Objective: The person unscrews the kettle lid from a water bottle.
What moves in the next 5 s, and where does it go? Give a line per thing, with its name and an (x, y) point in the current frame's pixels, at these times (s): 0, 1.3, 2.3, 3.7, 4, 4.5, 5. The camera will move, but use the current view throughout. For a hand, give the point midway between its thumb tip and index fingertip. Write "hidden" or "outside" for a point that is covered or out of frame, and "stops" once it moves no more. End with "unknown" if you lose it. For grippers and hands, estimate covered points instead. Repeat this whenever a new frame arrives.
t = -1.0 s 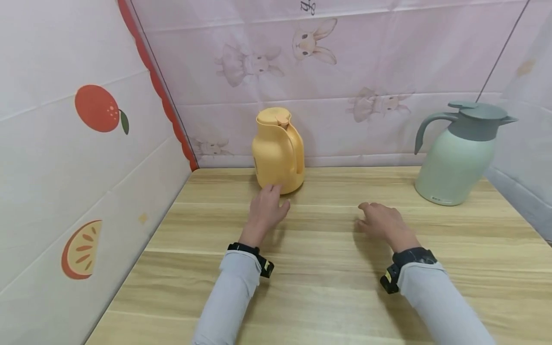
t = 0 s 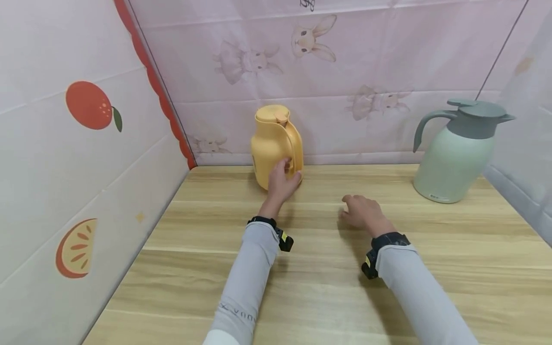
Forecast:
yellow kettle body: (275, 154) (276, 154) (288, 164) (309, 191) (314, 195) (325, 206) (327, 209)
yellow and white kettle lid: (273, 114) (273, 115) (283, 122) (306, 142) (310, 147) (325, 157) (330, 159)
left hand: (292, 165) (292, 158) (285, 174) (288, 209) (291, 214) (296, 226) (295, 226)
right hand: (338, 206) (339, 201) (338, 206) (351, 214) (354, 219) (363, 225) (368, 228)

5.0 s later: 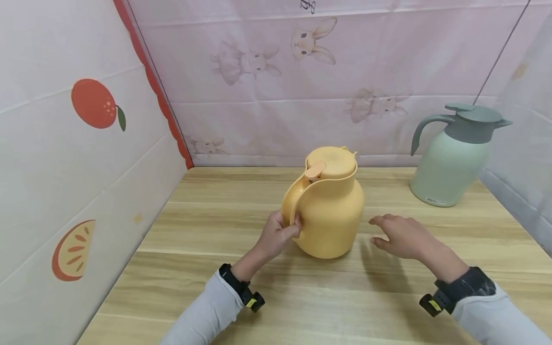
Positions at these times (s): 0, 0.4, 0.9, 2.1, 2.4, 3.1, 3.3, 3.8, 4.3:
yellow and white kettle lid: (330, 162) (331, 162) (333, 162) (329, 164) (325, 164) (320, 163) (319, 164) (319, 164) (324, 165)
right hand: (367, 232) (364, 217) (359, 191) (321, 168) (313, 166) stops

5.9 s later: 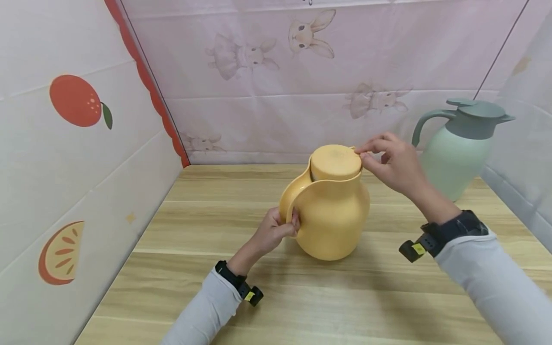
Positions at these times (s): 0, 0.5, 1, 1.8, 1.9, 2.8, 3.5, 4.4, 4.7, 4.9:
yellow and white kettle lid: (336, 161) (335, 161) (334, 161) (331, 165) (330, 166) (320, 160) (335, 160) stops
right hand: (357, 154) (350, 150) (332, 149) (313, 151) (312, 151) (305, 177) (329, 183) (361, 162) (357, 153) (354, 150)

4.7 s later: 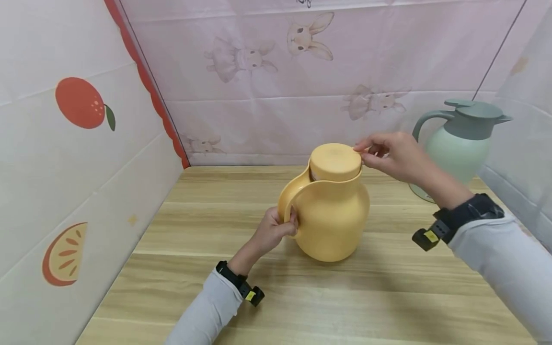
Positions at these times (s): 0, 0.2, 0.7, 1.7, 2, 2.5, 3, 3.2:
right hand: (356, 154) (352, 151) (343, 145) (321, 150) (317, 168) (321, 171) (326, 156) (329, 154)

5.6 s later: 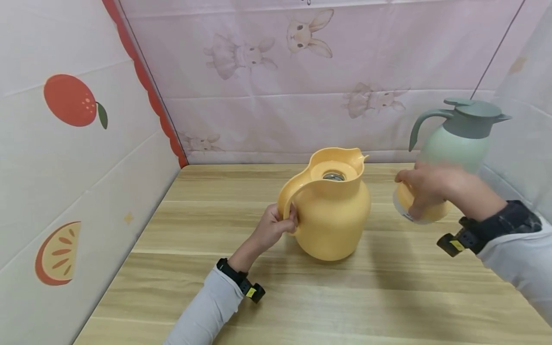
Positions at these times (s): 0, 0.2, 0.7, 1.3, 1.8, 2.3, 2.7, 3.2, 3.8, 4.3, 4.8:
yellow and white kettle lid: (413, 201) (415, 209) (411, 214) (405, 212) (405, 207) (403, 205) (399, 212) (398, 219) (391, 237) (387, 241) (387, 241)
right hand: (399, 198) (398, 205) (394, 209) (398, 210) (405, 206) (402, 206) (400, 212) (399, 220) (392, 238) (389, 241) (389, 242)

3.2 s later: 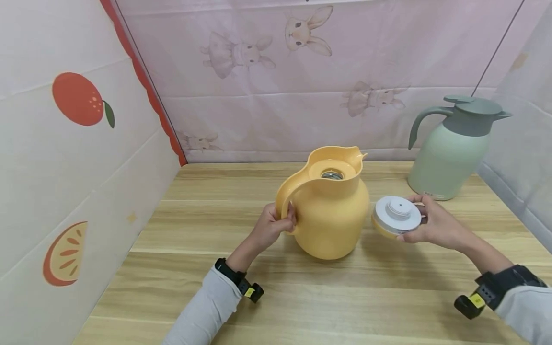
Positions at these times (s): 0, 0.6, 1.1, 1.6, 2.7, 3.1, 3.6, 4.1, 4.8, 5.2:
yellow kettle body: (329, 212) (329, 212) (329, 213) (329, 213) (330, 208) (329, 195) (328, 182) (325, 173) (314, 165) (313, 164)
yellow and white kettle lid: (397, 218) (390, 236) (386, 239) (386, 240) (382, 234) (376, 224) (373, 211) (372, 199) (354, 188) (352, 185)
left hand: (288, 223) (289, 223) (288, 223) (288, 223) (287, 206) (288, 194) (293, 180) (294, 171) (284, 164) (283, 163)
right hand: (398, 218) (391, 237) (388, 240) (388, 240) (382, 235) (379, 226) (376, 213) (374, 203) (359, 193) (357, 190)

